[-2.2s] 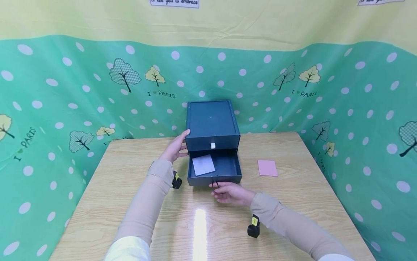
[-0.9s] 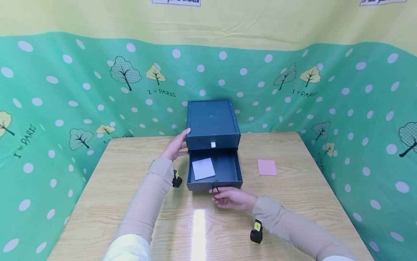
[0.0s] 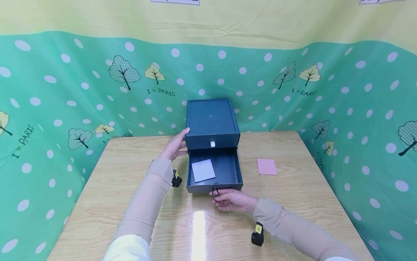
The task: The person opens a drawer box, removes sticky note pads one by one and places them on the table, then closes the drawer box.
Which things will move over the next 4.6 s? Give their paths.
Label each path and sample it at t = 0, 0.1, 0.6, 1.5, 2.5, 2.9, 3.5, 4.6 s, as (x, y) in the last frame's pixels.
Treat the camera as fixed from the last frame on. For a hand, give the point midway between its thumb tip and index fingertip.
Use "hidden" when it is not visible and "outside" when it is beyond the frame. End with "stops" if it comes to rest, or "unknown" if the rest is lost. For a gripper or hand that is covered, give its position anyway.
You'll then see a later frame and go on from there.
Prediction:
right hand: (210, 199) (210, 199) (210, 202) (210, 204) (213, 209) (216, 214) (215, 223) (206, 180)

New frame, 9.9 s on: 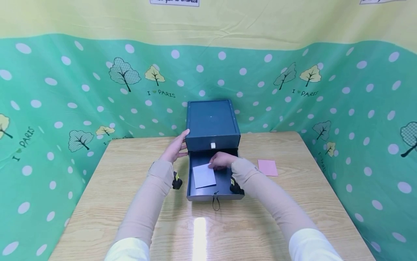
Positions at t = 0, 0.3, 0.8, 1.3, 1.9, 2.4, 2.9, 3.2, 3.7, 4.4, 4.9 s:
light blue sticky note pad: (204, 175) (204, 175) (204, 173) (204, 171) (207, 169) (214, 168) (221, 167) (225, 167) (232, 168) (247, 169) (257, 171)
right hand: (206, 168) (206, 167) (206, 165) (207, 163) (210, 162) (218, 160) (224, 158) (229, 158) (235, 161) (249, 164) (260, 166)

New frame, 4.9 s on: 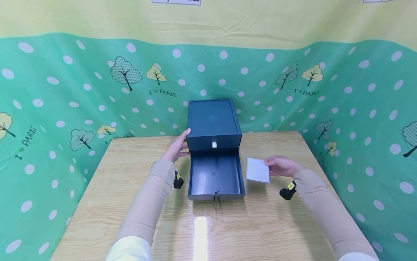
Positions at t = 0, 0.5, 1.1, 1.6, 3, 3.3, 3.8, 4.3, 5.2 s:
light blue sticky note pad: (258, 170) (262, 177) (271, 187) stops
right hand: (261, 165) (267, 173) (275, 182) (276, 184) (277, 182) (277, 183) (277, 183) (278, 183) (273, 171)

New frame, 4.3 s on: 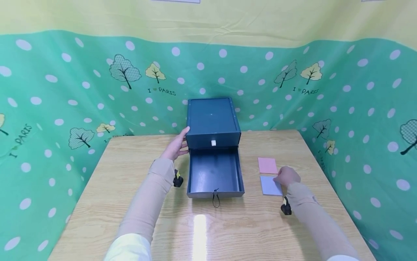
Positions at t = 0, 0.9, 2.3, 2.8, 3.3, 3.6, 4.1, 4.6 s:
right hand: (277, 181) (272, 169) (248, 156) (239, 160) (227, 175) (224, 184) (220, 205) (219, 217)

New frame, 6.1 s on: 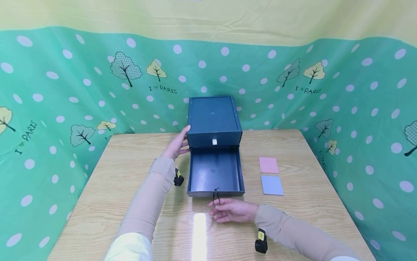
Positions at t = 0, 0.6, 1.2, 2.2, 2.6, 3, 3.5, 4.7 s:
dark blue drawer with black loop pull: (216, 172) (216, 171) (218, 170) (218, 167) (217, 166) (217, 165) (216, 164) (216, 160)
right hand: (209, 210) (209, 209) (212, 203) (211, 197) (210, 194) (211, 193) (210, 192) (209, 184)

